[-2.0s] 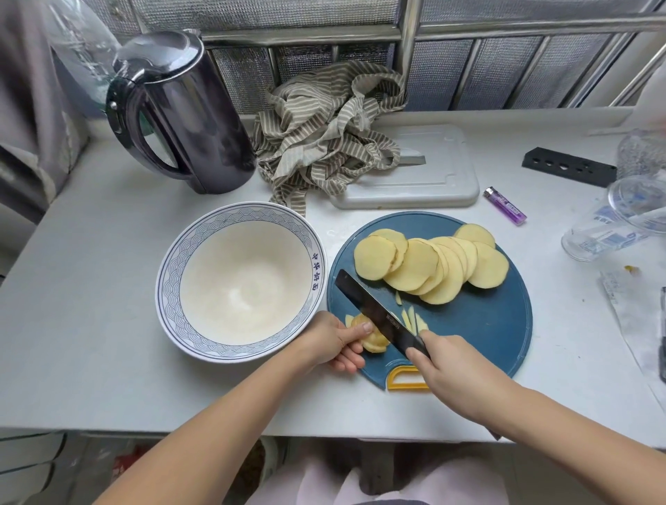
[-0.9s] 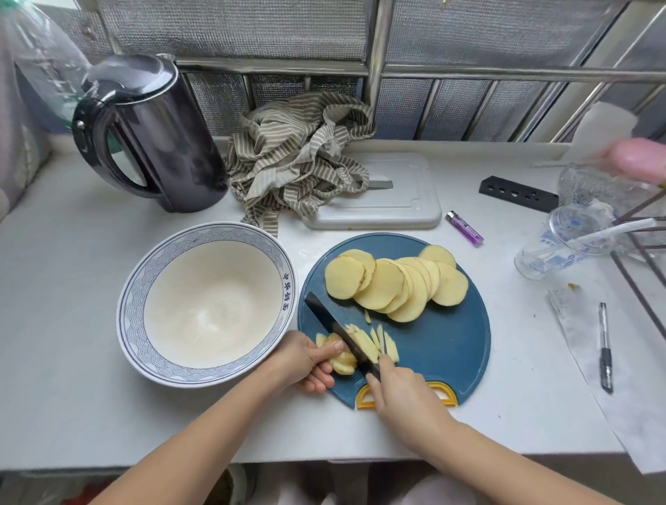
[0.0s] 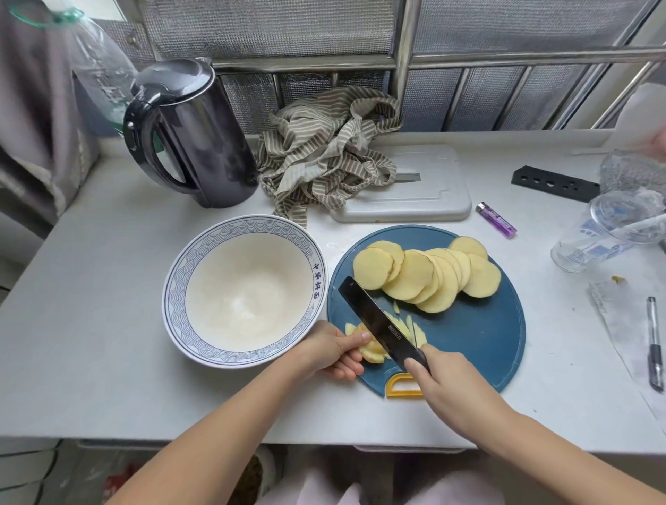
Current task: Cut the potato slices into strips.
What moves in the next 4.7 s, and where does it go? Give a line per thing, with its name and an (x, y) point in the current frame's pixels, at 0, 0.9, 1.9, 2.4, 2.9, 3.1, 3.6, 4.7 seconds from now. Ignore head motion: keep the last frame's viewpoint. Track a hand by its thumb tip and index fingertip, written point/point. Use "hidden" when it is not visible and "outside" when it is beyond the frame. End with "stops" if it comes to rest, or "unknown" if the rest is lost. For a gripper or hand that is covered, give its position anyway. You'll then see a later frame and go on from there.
small bunch of cut potato pieces: (375, 344) (376, 343) (377, 344) (376, 346) (375, 344) (376, 343) (386, 334) (381, 338)
left hand: (371, 334)/(358, 358) (371, 333)/(358, 357) (372, 334)/(359, 360) (373, 331)/(361, 358) (382, 366)/(346, 337) (381, 359)/(347, 334) (384, 345)/(354, 365) (373, 341)/(368, 368)
right hand: (405, 355)/(421, 378) (397, 359)/(409, 376) (396, 362)/(409, 376) (396, 358)/(405, 373) (399, 358)/(411, 372) (397, 363)/(410, 375) (398, 362)/(411, 374) (403, 356)/(416, 375)

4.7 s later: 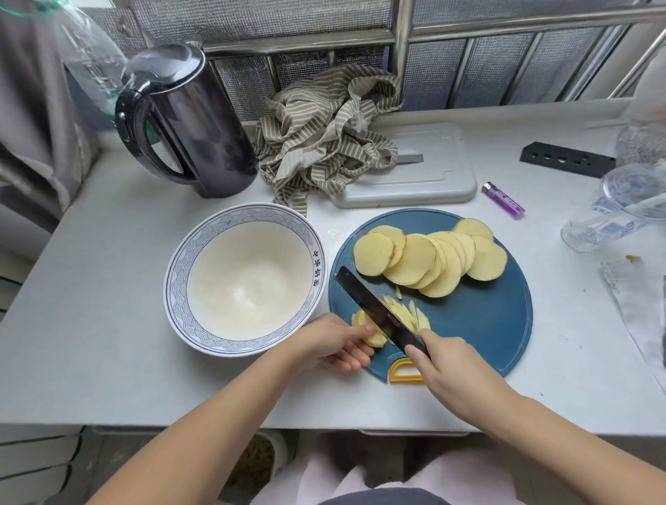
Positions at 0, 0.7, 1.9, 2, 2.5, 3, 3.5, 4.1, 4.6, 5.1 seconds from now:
black kitchen knife: (387, 319) (383, 319) (390, 315) (388, 321) (389, 333) (385, 332) (392, 326) (390, 330) (386, 332) (376, 324)
small bunch of cut potato pieces: (383, 324) (388, 323) (394, 320) stops
right hand: (404, 341)/(418, 360) (398, 342)/(409, 359) (407, 344)/(421, 359) (407, 347)/(423, 360) (406, 358)/(422, 365) (403, 355)/(419, 366) (411, 353)/(424, 371) (411, 354)/(430, 375) (407, 355)/(426, 369) (396, 346)/(410, 359)

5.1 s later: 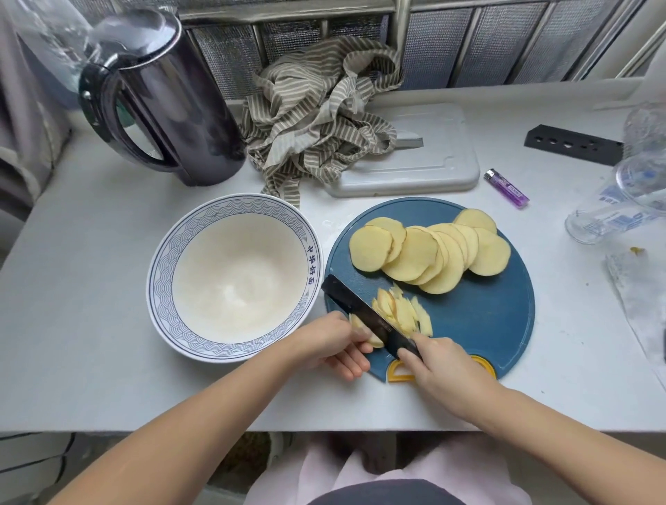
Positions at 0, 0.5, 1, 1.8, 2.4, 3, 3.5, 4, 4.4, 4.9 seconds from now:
black kitchen knife: (375, 323) (384, 321) (380, 324) (369, 319) (393, 316) (397, 325) (413, 295) (428, 340) (417, 335) (409, 337)
small bunch of cut potato pieces: (393, 315) (391, 317) (392, 316) (391, 315) (388, 319) (390, 322) (389, 320) (405, 327) (402, 328) (399, 317)
left hand: (370, 331)/(367, 352) (369, 332)/(373, 358) (368, 331)/(371, 356) (371, 333)/(370, 358) (372, 330)/(372, 353) (365, 333)/(373, 354) (380, 325)/(372, 347) (432, 328)/(432, 315) (418, 328)/(422, 325) (395, 318)/(392, 317)
right hand: (396, 346)/(410, 359) (407, 349)/(423, 372) (404, 352)/(417, 371) (386, 347)/(403, 365) (417, 349)/(436, 371) (423, 356)/(445, 382) (431, 330)/(452, 355) (426, 334)/(452, 339) (440, 353)/(464, 352) (453, 355)/(475, 357)

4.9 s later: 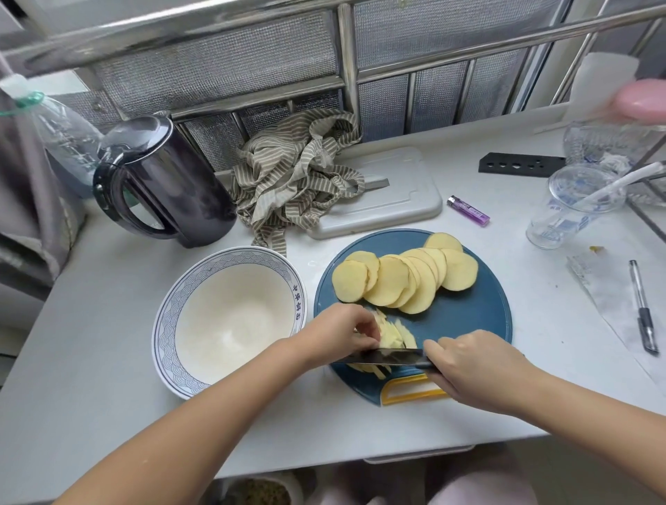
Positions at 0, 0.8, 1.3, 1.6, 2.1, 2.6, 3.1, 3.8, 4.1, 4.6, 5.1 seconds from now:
black kitchen knife: (393, 357) (468, 342) (455, 327) (436, 310) (453, 317) (453, 323) (462, 329) (463, 334) (467, 339) (461, 349) (461, 343)
row of round potato slices: (404, 276) (404, 276) (406, 275) (413, 267) stops
left hand: (378, 341)/(375, 340) (372, 302)/(370, 304) (366, 306)/(337, 270) (365, 291)/(357, 256) (361, 284)/(343, 255) (389, 389)/(418, 322) (393, 371)/(401, 328) (382, 371)/(386, 312) (390, 354)/(383, 310) (401, 352)/(389, 318) (413, 346)/(394, 308)
right hand: (436, 368)/(455, 367) (524, 385)/(552, 382) (492, 342)/(521, 351) (471, 320)/(495, 327) (488, 335)/(519, 347) (485, 342)/(513, 353) (494, 347)/(517, 360) (497, 356)/(515, 367) (499, 367)/(518, 385) (493, 383)/(513, 406) (491, 374)/(494, 386)

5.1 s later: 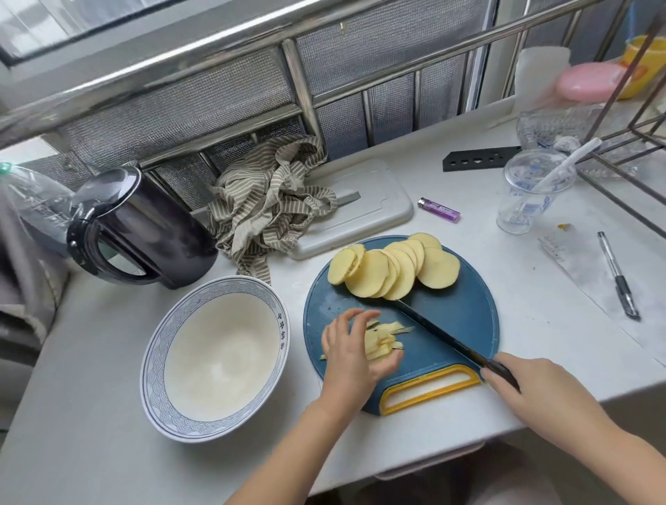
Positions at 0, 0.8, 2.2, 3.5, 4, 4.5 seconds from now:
black kitchen knife: (450, 339) (420, 347) (452, 345) (455, 337) (456, 353) (414, 354)
small bunch of cut potato pieces: (379, 339) (369, 350) (379, 348) (372, 344) stops
left hand: (402, 350)/(380, 316) (326, 368)/(334, 351) (366, 320)/(374, 313) (412, 335)/(403, 331) (388, 373)/(351, 301) (381, 365)/(343, 304)
right hand: (482, 365)/(488, 377) (437, 382)/(453, 386) (483, 377)/(500, 386) (483, 374)/(500, 388) (484, 393)/(504, 410) (432, 387)/(446, 395)

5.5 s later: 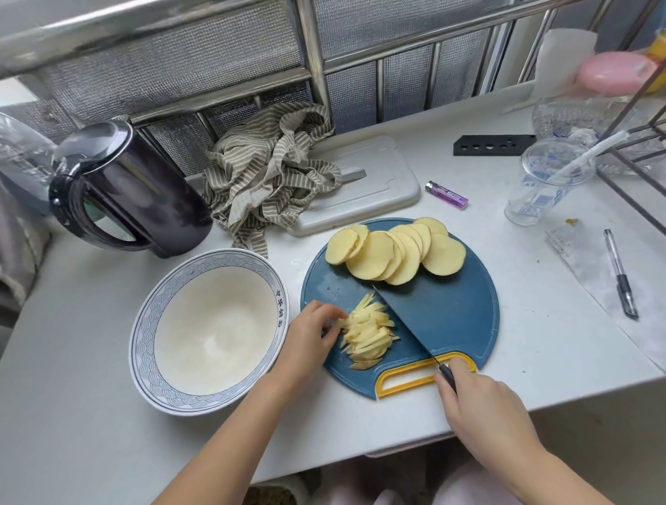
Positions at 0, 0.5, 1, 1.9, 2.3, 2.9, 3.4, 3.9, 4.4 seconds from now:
black kitchen knife: (414, 333) (417, 332) (398, 322) (424, 308) (419, 320) (382, 311) (407, 313) (397, 318) (406, 315)
small bunch of cut potato pieces: (367, 332) (369, 329) (373, 334) (385, 333) (381, 325) (373, 329) stops
left hand: (338, 325)/(345, 318) (379, 359)/(361, 297) (382, 360)/(369, 308) (397, 341)/(385, 312) (392, 329)/(374, 309) (389, 327)/(359, 311) (390, 330)/(353, 311) (382, 328)/(356, 318) (379, 331)/(357, 318)
right hand: (432, 367)/(446, 373) (435, 364)/(446, 373) (416, 349)/(430, 363) (450, 331)/(474, 350) (443, 348)/(456, 358) (408, 334)/(429, 344) (434, 342)/(465, 353) (424, 361)/(451, 351) (433, 335)/(449, 342)

